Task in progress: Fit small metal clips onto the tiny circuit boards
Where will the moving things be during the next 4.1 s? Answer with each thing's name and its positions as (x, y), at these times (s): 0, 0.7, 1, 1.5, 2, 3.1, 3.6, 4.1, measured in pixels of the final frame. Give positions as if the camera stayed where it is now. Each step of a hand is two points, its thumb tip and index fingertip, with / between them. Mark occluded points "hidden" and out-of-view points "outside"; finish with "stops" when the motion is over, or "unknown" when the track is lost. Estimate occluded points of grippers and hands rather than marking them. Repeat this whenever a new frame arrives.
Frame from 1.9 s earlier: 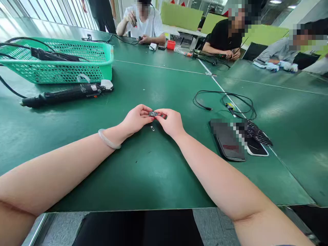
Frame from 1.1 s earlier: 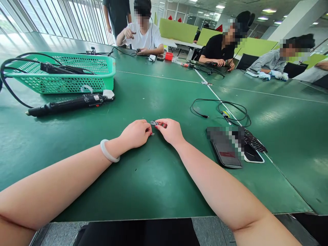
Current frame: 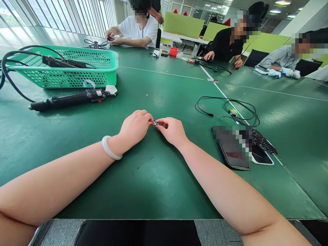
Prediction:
tiny blue circuit board: (156, 124) (155, 125) (156, 121) (159, 117) (154, 122) (74, 137) hidden hidden
small metal clip: (153, 124) (154, 121) (154, 120) (157, 117) hidden hidden hidden hidden
left hand: (150, 121)/(151, 124) (151, 122)/(151, 124) (153, 125)/(150, 118) (153, 127)/(151, 119) (153, 119)/(158, 116) (68, 132)/(68, 122) unknown
right hand: (156, 126)/(154, 123) (156, 126)/(153, 124) (158, 123)/(155, 120) (161, 121)/(158, 117) (155, 123)/(153, 121) (156, 122)/(155, 123) stops

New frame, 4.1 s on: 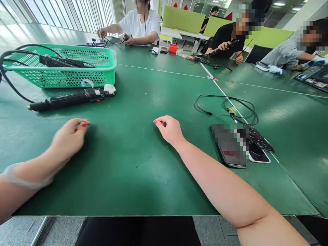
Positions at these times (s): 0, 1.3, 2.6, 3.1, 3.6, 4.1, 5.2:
right hand: (156, 121)/(154, 124) (156, 123)/(155, 125) (154, 123)/(153, 127) (155, 124)/(151, 125) (156, 123)/(153, 124) (155, 123)/(153, 125) (160, 128)/(154, 127)

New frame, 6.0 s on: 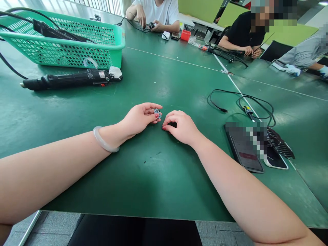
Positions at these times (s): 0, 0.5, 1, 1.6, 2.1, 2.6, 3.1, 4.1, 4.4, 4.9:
tiny blue circuit board: (158, 114) (163, 120) (160, 114) (159, 115) (162, 119) (162, 120) (160, 113) (161, 114) (160, 114) (162, 118)
small metal clip: hidden (171, 132) (171, 132) (171, 132) (171, 132) (171, 132) (171, 132) (171, 132) (170, 133) (168, 119)
left hand: (160, 115)/(162, 109) (165, 125)/(165, 118) (162, 117)/(161, 112) (160, 119)/(162, 111) (165, 124)/(164, 117) (166, 126)/(165, 118) (164, 116)/(161, 111) (163, 117)/(161, 112) (164, 116)/(161, 112) (166, 122)/(162, 116)
right hand: (163, 127)/(163, 128) (167, 117)/(165, 120) (173, 111)/(169, 117) (169, 126)/(169, 126) (170, 119)/(168, 121) (168, 120)/(163, 121) (176, 115)/(169, 114) (174, 120)/(169, 122) (171, 131)/(171, 131) (173, 118)/(169, 119)

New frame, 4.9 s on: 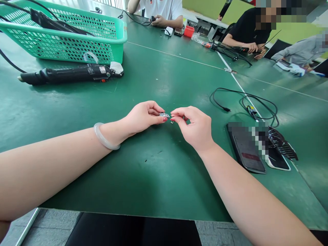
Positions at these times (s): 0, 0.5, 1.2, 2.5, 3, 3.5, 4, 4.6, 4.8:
small metal clip: (172, 122) (172, 122) (172, 122) (172, 122) (168, 119) (168, 120) (168, 119) (164, 116) (164, 116)
left hand: (168, 119)/(164, 113) (170, 121)/(164, 115) (171, 120)/(170, 113) (163, 120)/(162, 113) (162, 118)/(161, 112) (162, 118)/(161, 113) (161, 119)/(162, 113) (164, 121)/(164, 114) (164, 122)/(164, 114)
right hand: (175, 115)/(171, 117) (172, 116)/(166, 115) (173, 113)/(175, 109) (175, 116)/(172, 118) (170, 117)/(171, 120) (171, 116)/(171, 120) (172, 119)/(171, 121) (167, 116)/(165, 118) (167, 116)/(165, 119)

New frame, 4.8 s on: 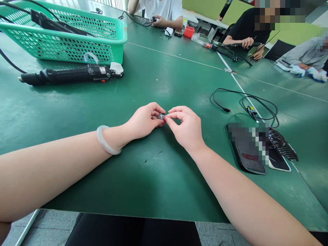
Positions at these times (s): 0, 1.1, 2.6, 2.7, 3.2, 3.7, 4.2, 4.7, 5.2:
tiny blue circuit board: (161, 116) (162, 115) (162, 116) (163, 116) (164, 115) (165, 114) (166, 110) stops
left hand: (164, 123)/(164, 115) (167, 119)/(164, 113) (165, 121)/(164, 115) (165, 120)/(165, 114) (165, 119)/(165, 113) (165, 117)/(166, 112) (163, 122)/(166, 104) (164, 122)/(164, 102) (165, 122)/(166, 107)
right hand: (166, 117)/(165, 120) (168, 117)/(165, 116) (168, 116)/(168, 119) (169, 113)/(168, 117) (164, 119)/(164, 115) (167, 117)/(165, 114) (169, 114)/(167, 110) stops

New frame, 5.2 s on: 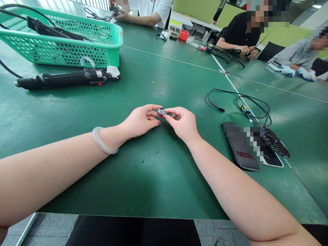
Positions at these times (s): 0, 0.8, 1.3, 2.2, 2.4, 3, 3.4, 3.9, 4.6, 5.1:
tiny blue circuit board: (161, 112) (152, 118) (120, 123) (57, 134) (55, 134) (126, 115) (135, 113) (145, 110) (151, 111) (159, 116)
small metal clip: hidden hidden hidden hidden hidden hidden hidden (156, 123) (162, 115) (162, 115)
left hand: (161, 123)/(162, 108) (153, 116)/(154, 113) (79, 123)/(87, 120) (47, 132)/(59, 130) (43, 127)/(52, 126) (132, 114)/(133, 115) (152, 103)/(153, 107) (145, 103)/(148, 106) (154, 110)/(156, 108) (162, 119)/(164, 113)
right hand: (164, 115)/(162, 112) (154, 119)/(155, 118) (161, 113)/(159, 112) (164, 113)/(160, 109) (164, 114)/(160, 110) (161, 116)/(156, 112) (153, 127)/(152, 118) (159, 122)/(155, 122) (164, 113)/(163, 114) (162, 114)/(162, 115)

